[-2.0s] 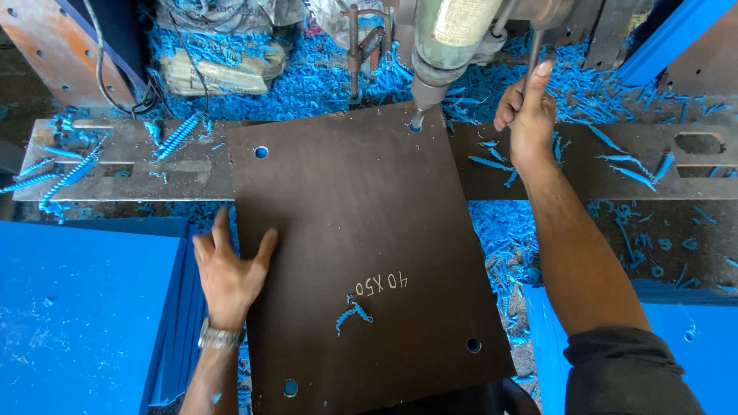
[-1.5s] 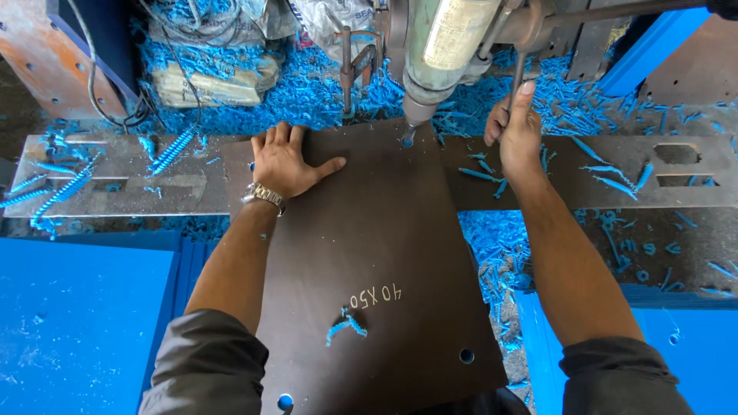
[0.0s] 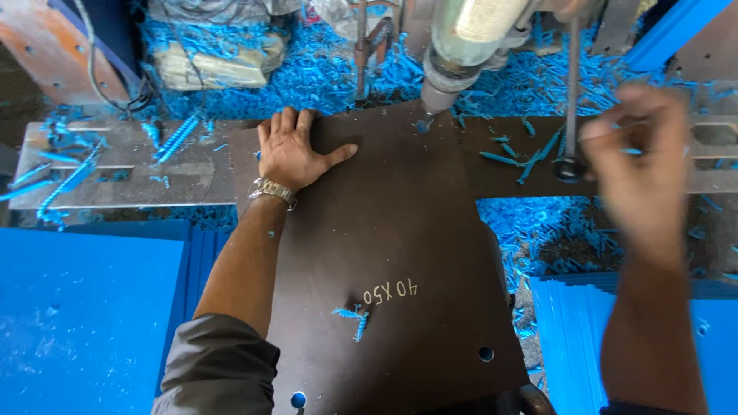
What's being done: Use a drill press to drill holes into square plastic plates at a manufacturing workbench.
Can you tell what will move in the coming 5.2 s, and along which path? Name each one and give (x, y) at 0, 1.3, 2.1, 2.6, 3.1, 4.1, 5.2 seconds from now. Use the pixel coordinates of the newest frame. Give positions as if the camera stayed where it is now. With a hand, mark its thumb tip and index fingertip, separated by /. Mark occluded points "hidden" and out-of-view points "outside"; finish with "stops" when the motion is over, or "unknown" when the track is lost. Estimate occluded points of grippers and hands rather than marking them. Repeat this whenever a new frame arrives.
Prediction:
drill press feed handle with metal spokes: (573, 86) (543, 73) (540, 66) (542, 48) (544, 36) (548, 58) (577, 29)
right hand: (601, 129)/(623, 102) (512, 135)/(526, 126) (506, 119)/(518, 113) (499, 98)/(516, 93) (501, 76)/(518, 53) (504, 126)/(527, 121) (488, 79)/(504, 64)

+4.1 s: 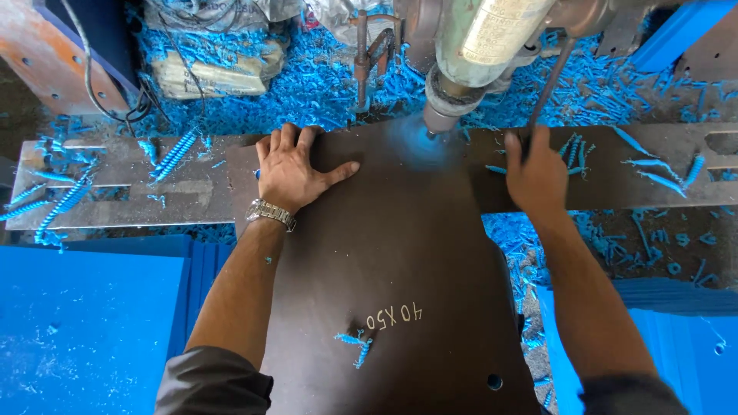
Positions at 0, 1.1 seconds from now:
drill press feed handle with metal spokes: (556, 71) (587, 40)
right hand: (509, 141)/(533, 135) (492, 90)/(509, 75)

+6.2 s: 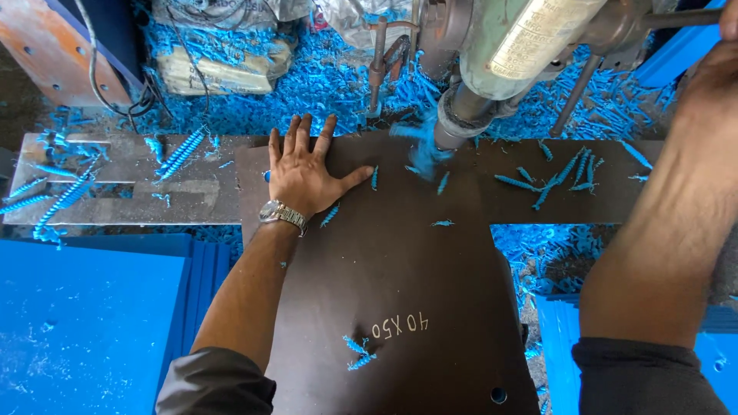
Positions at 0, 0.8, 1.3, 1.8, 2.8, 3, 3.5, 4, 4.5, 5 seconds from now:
brown plate marked 40X50: (383, 284) (383, 282) (382, 280) (380, 282) (369, 281) (362, 286) (326, 268) (331, 272) (320, 294) (318, 292)
drill press feed handle with metal spokes: (611, 37) (628, 42) (634, 50) (615, 60) (582, 77) (581, 78) (580, 75) (584, 78) (583, 80) (588, 77)
left hand: (370, 173)/(330, 114) (369, 175)/(330, 116) (370, 174)/(332, 116) (369, 174)/(330, 119) outside/(524, 410) outside outside outside (242, 398)/(166, 381) (214, 378)/(149, 341)
right hand: outside/(737, 86) outside/(723, 121) outside/(716, 100) unknown

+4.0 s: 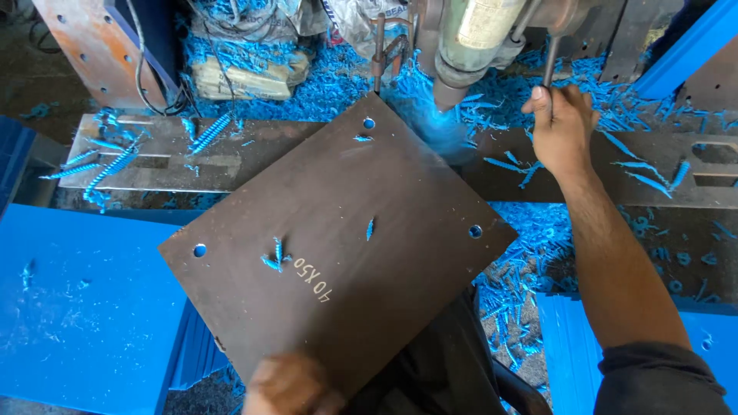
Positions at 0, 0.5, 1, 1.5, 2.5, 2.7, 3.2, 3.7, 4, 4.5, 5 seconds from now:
brown plate marked 40X50: (338, 244) (327, 255) (325, 251) (365, 231) (362, 228) (367, 230) (364, 243) stops
drill press feed handle with metal spokes: (551, 58) (551, 60) (555, 57) (553, 54) (595, 31) (604, 48) (595, 65) (590, 76) (582, 84) (565, 98) (557, 97)
left hand: outside (252, 338)/(187, 318) (230, 314)/(176, 279) (272, 277)/(222, 243) (261, 258)/(204, 221) (337, 208)/(308, 170) (388, 175)/(350, 125) (379, 181)/(333, 132) stops
right hand: (536, 94)/(528, 111) (534, 93)/(529, 112) (536, 90)/(532, 110) (533, 88)/(528, 106) (662, 58)/(659, 74) (645, 102)/(643, 105) (628, 128)/(624, 125) (608, 138)/(615, 132) (578, 154)/(599, 139) (540, 161)/(552, 148) (524, 155)/(533, 147)

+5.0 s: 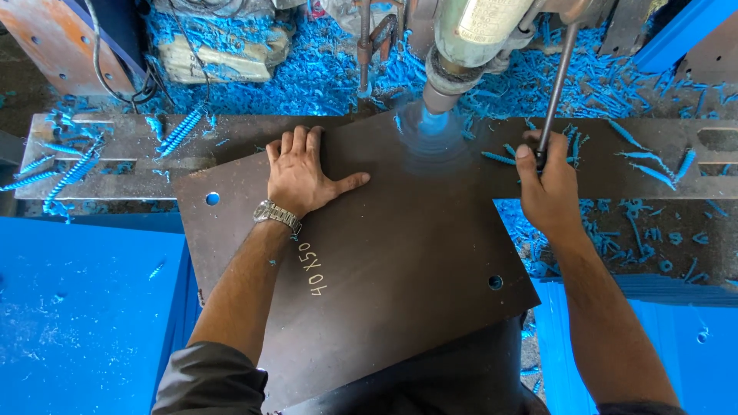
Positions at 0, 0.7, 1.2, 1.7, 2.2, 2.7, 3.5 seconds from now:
drill press feed handle with metal spokes: (560, 81) (550, 66) (551, 58) (553, 46) (557, 36) (611, 19) (604, 34)
right hand: (523, 149)/(533, 137) (515, 123)/(537, 128) (508, 117)/(532, 121) (503, 100)/(531, 102) (502, 86)/(533, 82) (527, 71)/(524, 61) (489, 34)/(505, 1)

